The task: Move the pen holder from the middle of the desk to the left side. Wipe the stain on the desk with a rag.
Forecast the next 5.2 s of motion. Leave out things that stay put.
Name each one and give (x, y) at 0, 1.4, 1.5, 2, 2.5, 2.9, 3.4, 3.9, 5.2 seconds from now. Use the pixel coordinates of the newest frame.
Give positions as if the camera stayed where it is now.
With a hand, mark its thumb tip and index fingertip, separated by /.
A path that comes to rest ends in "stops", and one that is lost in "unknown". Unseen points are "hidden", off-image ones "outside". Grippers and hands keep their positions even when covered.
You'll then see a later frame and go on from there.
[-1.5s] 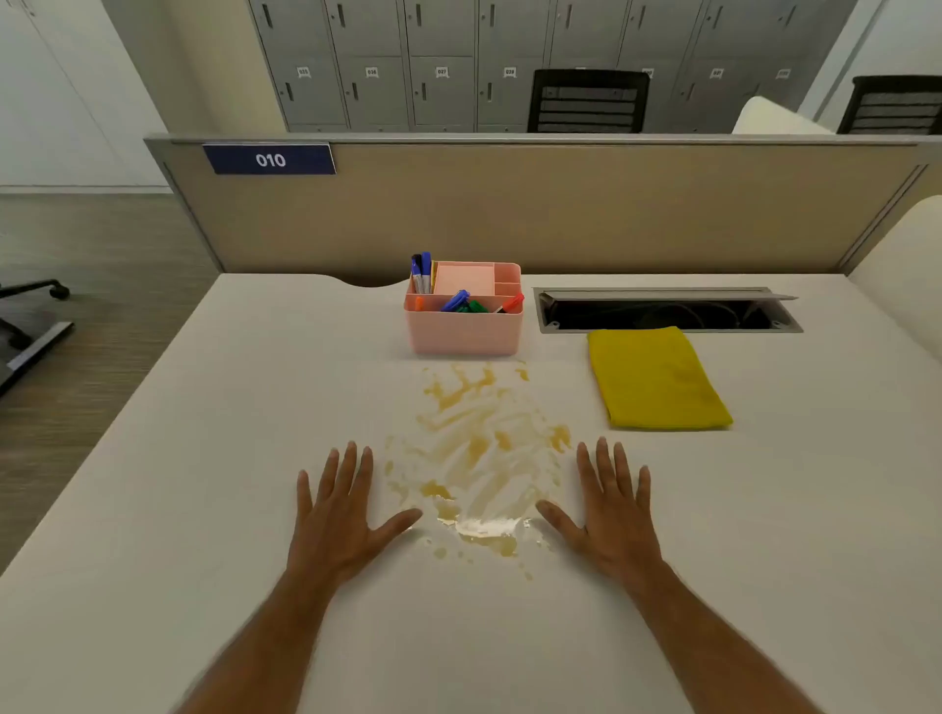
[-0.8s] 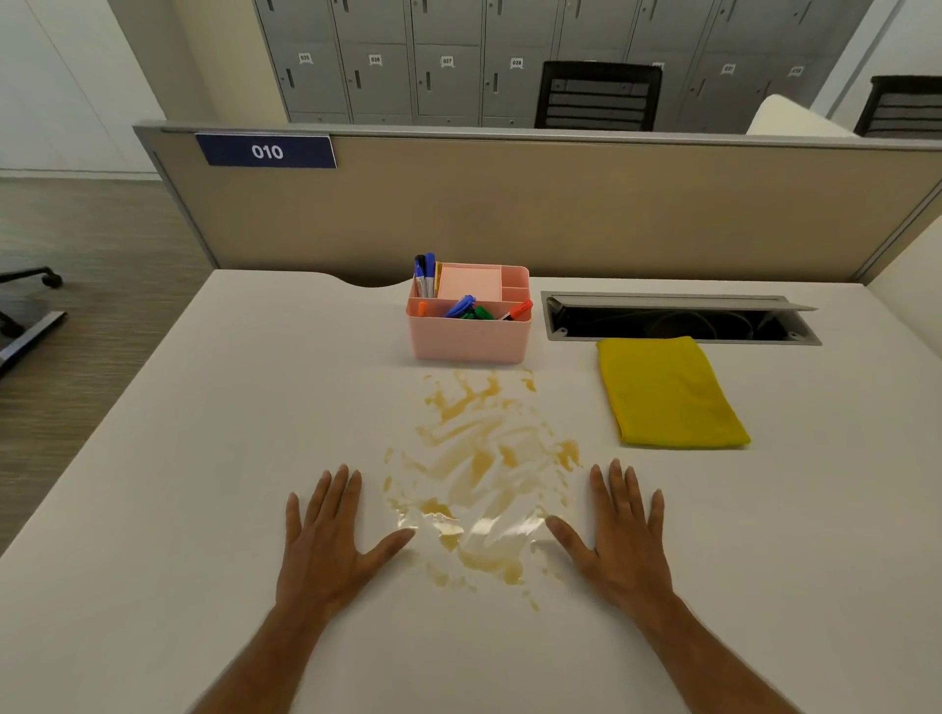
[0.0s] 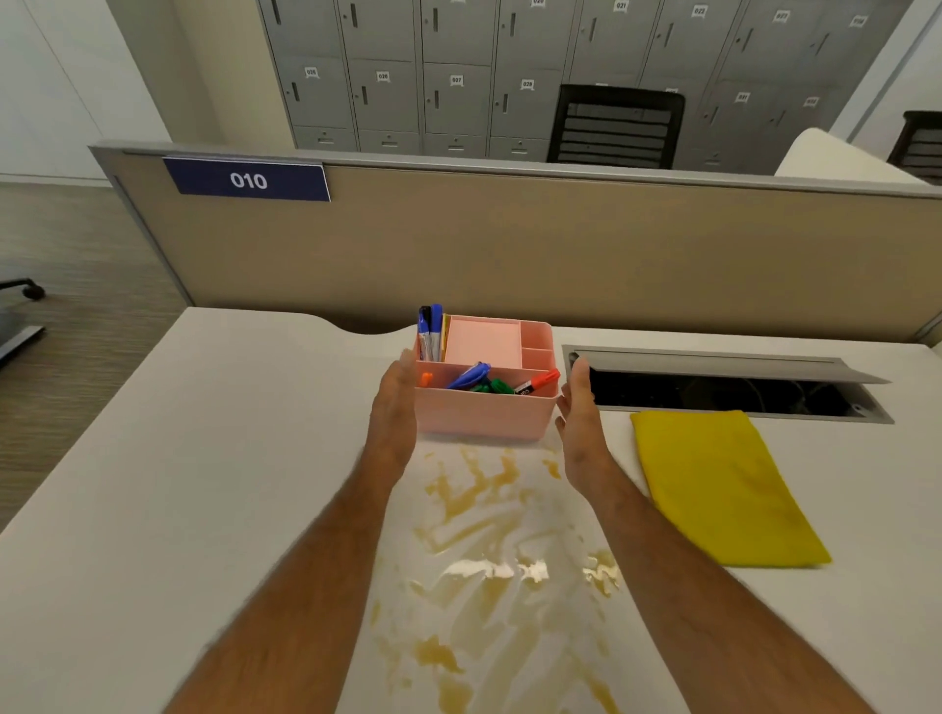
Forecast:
pink pen holder: (484, 381) (306, 364) stops
yellow rag: (724, 487) (724, 487) (724, 487) (724, 487) (724, 487) (725, 487) (570, 415) (564, 470) (480, 496)
left hand: (411, 350)/(426, 357) (185, 316)/(229, 335) (187, 320)/(231, 338) (205, 360)/(239, 361) (372, 469)/(349, 440) (374, 485)/(354, 446) stops
right hand: (581, 366)/(548, 365) (380, 332)/(348, 345) (378, 336)/(349, 346) (440, 358)/(439, 366) (631, 465)/(660, 438) (664, 499)/(669, 484) (603, 412)/(594, 391) (602, 450)/(624, 428) (435, 492)/(440, 446)

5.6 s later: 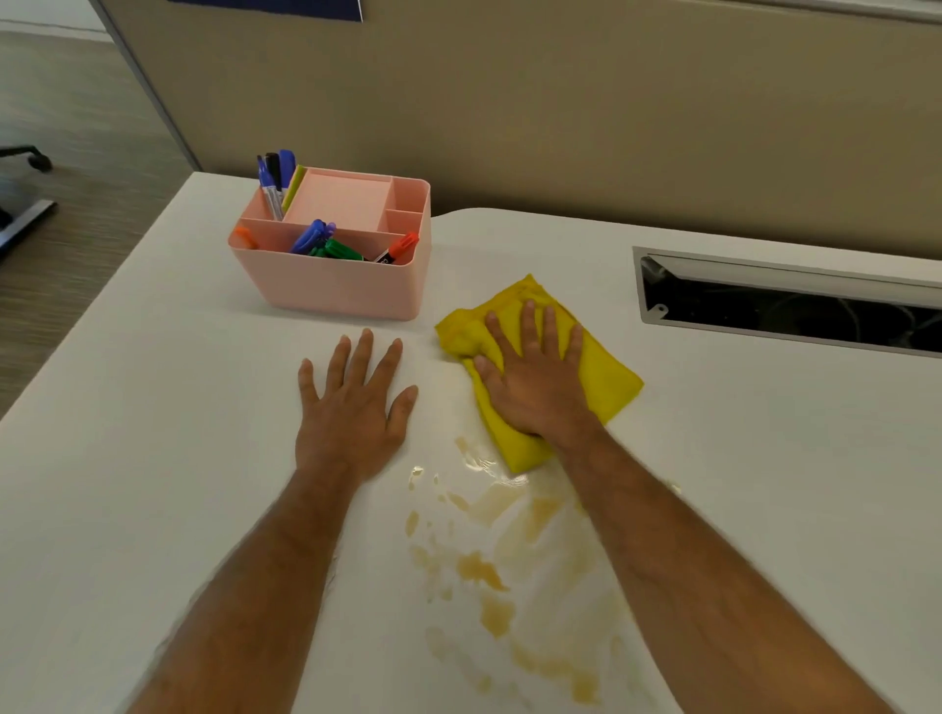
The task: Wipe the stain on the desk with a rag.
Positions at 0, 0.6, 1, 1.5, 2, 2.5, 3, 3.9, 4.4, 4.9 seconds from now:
yellow rag: (537, 372) (614, 384) (615, 400) (472, 405) (592, 404) (666, 462) (695, 568) (639, 467) (603, 359) (574, 422)
left hand: (406, 387)/(391, 341) (402, 387)/(390, 339) (404, 386)/(391, 337) (387, 389)/(376, 341) (391, 390)/(371, 344) stops
right hand: (473, 364)/(487, 320) (564, 370)/(571, 328) (557, 364)/(590, 333) (417, 409)/(410, 361) (548, 413)/(527, 370) (615, 460)/(601, 406) (637, 544)/(651, 482) (594, 424)/(638, 400) (546, 341)/(567, 306) (519, 430)/(509, 379)

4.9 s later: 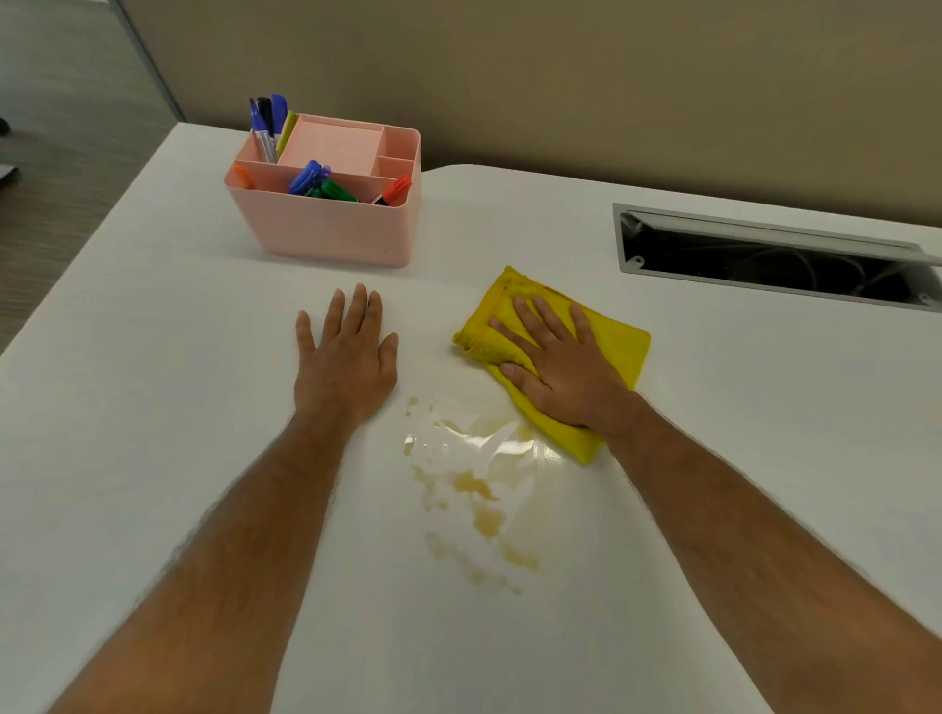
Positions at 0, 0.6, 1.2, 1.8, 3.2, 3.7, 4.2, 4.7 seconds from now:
yellow rag: (556, 361) (583, 474) (562, 513) (549, 336) (519, 546) (478, 404) (486, 305) (455, 392)
left hand: (384, 335)/(367, 294) (378, 369)/(366, 325) (375, 378)/(364, 332) (375, 377)/(364, 328) (369, 369)/(365, 330) (359, 351)/(361, 312) (360, 352)/(361, 313) (325, 363)/(331, 308)
right hand: (506, 365)/(496, 320) (527, 470)/(524, 411) (508, 472)/(551, 438) (498, 305)/(531, 279) (449, 508)/(493, 462) (427, 362)/(474, 343) (423, 284)/(450, 253) (395, 404)/(392, 356)

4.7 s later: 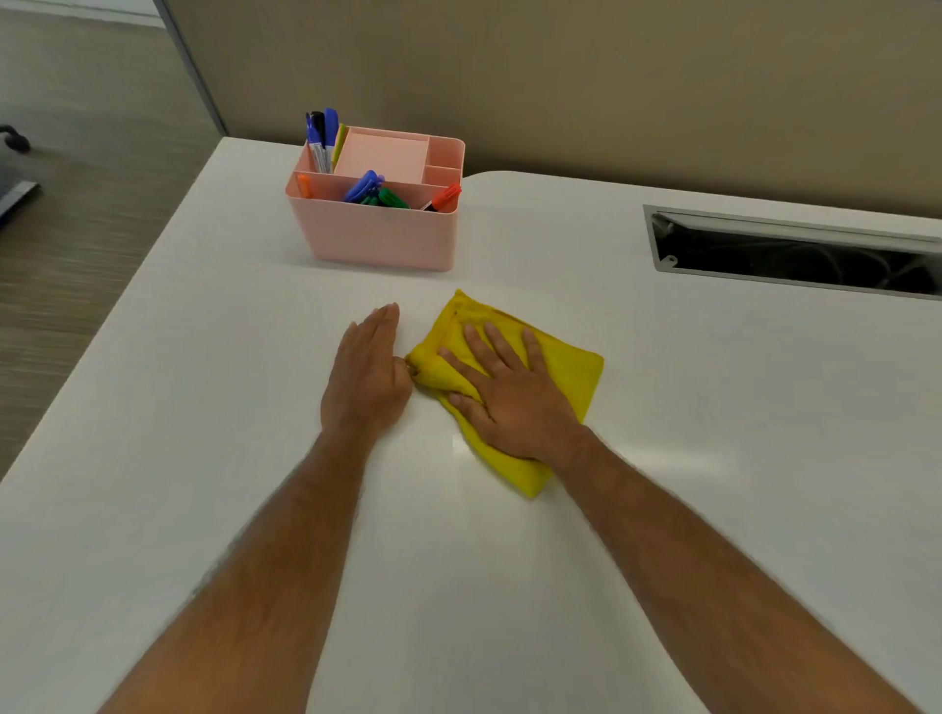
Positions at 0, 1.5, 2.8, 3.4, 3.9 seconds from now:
yellow rag: (506, 389) (514, 495) (492, 336) (533, 369) (547, 489)
left hand: (387, 363)/(387, 310) (414, 388)/(401, 348) (567, 358)/(511, 289) (560, 437)/(575, 346) (588, 581)/(592, 445)
right hand: (454, 401)/(446, 355) (678, 329)/(646, 368) (718, 431)/(760, 396) stops

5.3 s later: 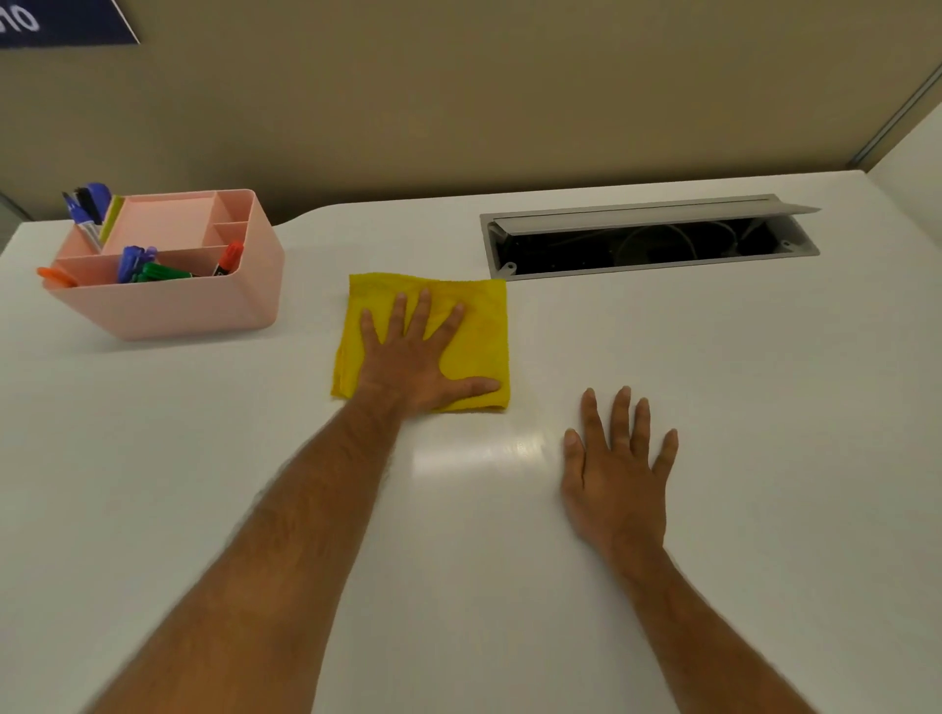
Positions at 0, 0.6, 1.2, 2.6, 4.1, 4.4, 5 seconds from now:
yellow rag: (425, 342) (479, 396) (480, 463) (482, 585) (498, 435) (498, 438) (637, 311)
left hand: (494, 378)/(456, 298) (507, 474)/(534, 379) (549, 540)/(539, 429) (491, 677)/(478, 550) (443, 399)/(383, 352) (450, 424)/(411, 405) (581, 311)/(558, 284)
right hand: (578, 436)/(597, 394) (581, 433)/(598, 393) (582, 434)/(611, 386) (492, 698)/(495, 545) (538, 405)/(588, 370) (537, 432)/(566, 416) (692, 292)/(702, 288)

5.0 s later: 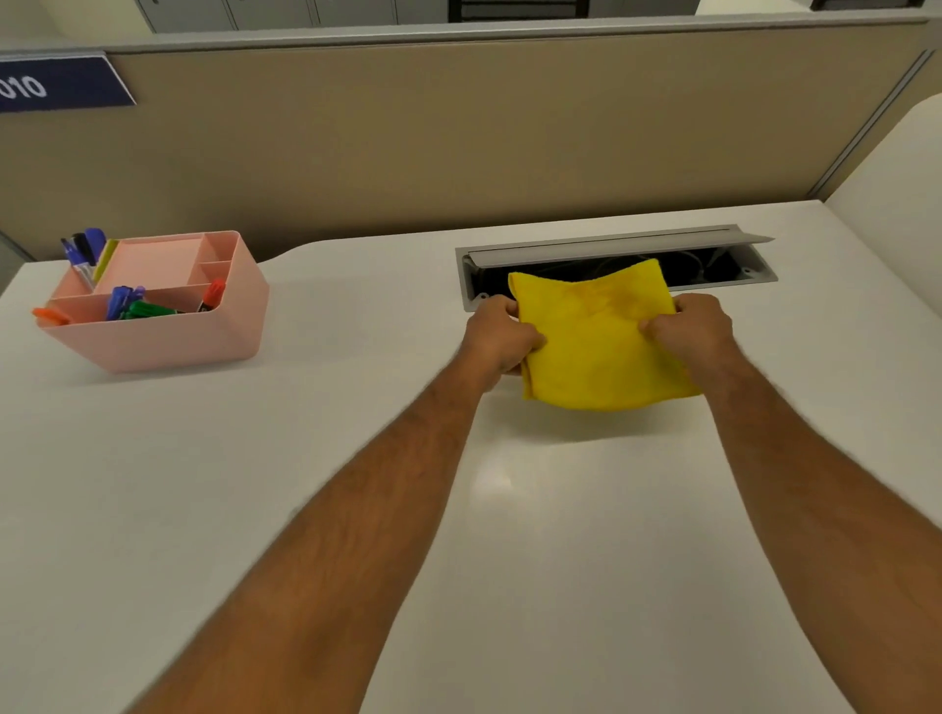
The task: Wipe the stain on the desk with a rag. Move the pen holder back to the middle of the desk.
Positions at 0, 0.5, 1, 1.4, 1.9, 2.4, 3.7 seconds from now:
pink pen holder: (158, 305) (158, 305) (158, 305) (158, 305) (158, 305) (162, 299) (368, 266)
yellow rag: (601, 337) (614, 353) (629, 350) stops
left hand: (541, 339)/(521, 313) (573, 351)/(531, 315) (369, 302)/(360, 308) (17, 266)/(46, 284) outside/(11, 286) outside/(60, 285) (262, 225)/(304, 243)
right hand: (647, 319)/(659, 315) (654, 332)/(691, 319) (566, 275)/(594, 271) (302, 239)/(329, 240) (176, 249)/(232, 267) (153, 250)/(216, 264) (423, 218)/(399, 239)

